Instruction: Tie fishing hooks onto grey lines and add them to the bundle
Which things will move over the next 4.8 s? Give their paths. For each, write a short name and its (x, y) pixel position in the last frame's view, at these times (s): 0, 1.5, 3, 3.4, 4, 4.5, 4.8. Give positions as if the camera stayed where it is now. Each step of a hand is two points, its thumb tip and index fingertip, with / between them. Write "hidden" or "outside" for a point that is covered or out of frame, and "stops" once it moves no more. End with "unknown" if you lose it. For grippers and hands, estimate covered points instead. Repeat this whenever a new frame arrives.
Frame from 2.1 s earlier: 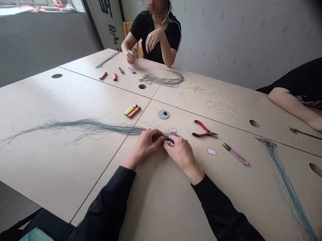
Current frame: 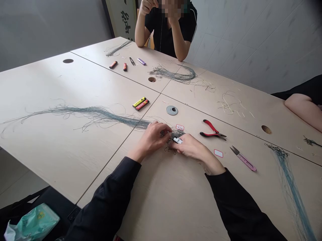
black and white lighter: (178, 141) outside outside (316, 203) (260, 192) (249, 191) (252, 193)
single grey line with hook: hidden (230, 147) (216, 173) (177, 162) (132, 157) (142, 163) (147, 163)
right hand: (171, 146)/(177, 149) outside outside/(313, 191) (305, 195)/(283, 179) (241, 181)/(233, 178) (235, 185)/(235, 184) (238, 187)/(238, 185)

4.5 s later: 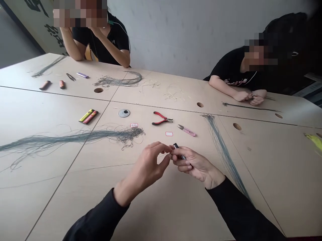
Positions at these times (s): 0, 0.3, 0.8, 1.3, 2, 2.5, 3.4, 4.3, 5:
black and white lighter: (180, 153) (182, 153) (182, 143) (174, 129) (156, 177) (166, 162) (181, 144) stops
single grey line with hook: (80, 171) (88, 168) (94, 181) (90, 185) (71, 186) (85, 183) (120, 156) stops
left hand: (171, 155)/(174, 155) (174, 150)/(174, 156) (193, 174)/(196, 178) (177, 152)/(179, 149) (155, 129)/(155, 134) (166, 134)/(165, 136) (168, 141)/(169, 143) stops
right hand: (170, 153)/(172, 152) (174, 153)/(174, 152) (175, 131)/(168, 130) (167, 123)/(163, 128) (144, 177)/(146, 174) (159, 157)/(164, 161) (173, 140)/(172, 145) (174, 142)/(171, 142) (173, 141)/(172, 146)

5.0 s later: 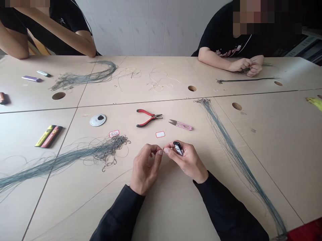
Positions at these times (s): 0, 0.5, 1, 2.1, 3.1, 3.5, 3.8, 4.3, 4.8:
black and white lighter: (179, 149) (180, 148) (178, 149) (178, 148) (175, 151) (168, 152) stops
pink thread snips: (181, 125) (181, 125) (181, 125) (181, 125) (181, 125) (179, 126) (184, 132) (175, 149) (174, 150)
single grey line with hook: (91, 199) (92, 198) (90, 199) (91, 199) (89, 201) (89, 201) (86, 203) (78, 208) (77, 209)
right hand: (164, 149)/(165, 154) (164, 148)/(165, 152) (164, 149)/(166, 153) (166, 146)/(167, 147) (165, 149)/(165, 153) (182, 136)/(179, 126) (186, 137)/(183, 133) (166, 150)/(165, 146) (163, 151)/(162, 152)

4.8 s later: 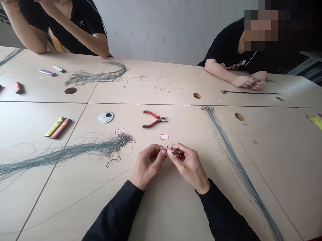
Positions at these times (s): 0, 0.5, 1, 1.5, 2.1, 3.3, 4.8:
pink thread snips: (177, 153) (177, 154) (174, 145) (181, 150) (178, 152) (165, 154) (165, 155)
right hand: (167, 152)/(166, 153) (167, 152)/(167, 154) (171, 147)/(167, 150) (168, 151)/(169, 158) (169, 151)/(171, 158) (164, 156)/(165, 163) (164, 157)/(167, 165)

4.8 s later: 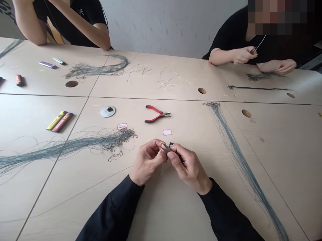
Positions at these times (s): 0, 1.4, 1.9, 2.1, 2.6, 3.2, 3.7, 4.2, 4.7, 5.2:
pink thread snips: (169, 151) (170, 149) (181, 145) (170, 150) (176, 146) (181, 143) (170, 150) (182, 148) (193, 139) (192, 131)
right hand: (168, 153)/(170, 161) (169, 152)/(170, 161) (178, 147)/(180, 159) (171, 152)/(173, 161) (174, 150)/(176, 160) (178, 147)/(181, 159) (171, 152)/(175, 162) (172, 148)/(174, 153) (186, 140)/(186, 135) (186, 139)/(188, 128)

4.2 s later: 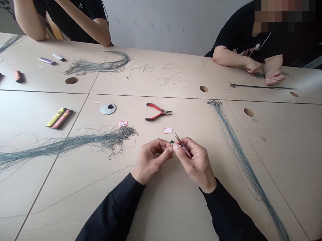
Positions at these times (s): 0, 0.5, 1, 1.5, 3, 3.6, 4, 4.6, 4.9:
black and white lighter: (174, 144) (174, 144) (174, 144) (186, 140) (185, 149) stops
pink thread snips: (184, 147) (194, 137) (193, 129) stops
left hand: (175, 147)/(172, 151) (171, 142)/(170, 147) (170, 141)/(168, 146) (170, 142)/(169, 146) (172, 144)/(172, 145) (173, 144)/(170, 146) (170, 142)/(170, 142) (172, 142)/(169, 146) (171, 141)/(168, 145)
right hand: (173, 146)/(175, 151) (187, 139)/(187, 133) (187, 137)/(189, 127) (178, 141)/(178, 136) (171, 144)/(173, 152) stops

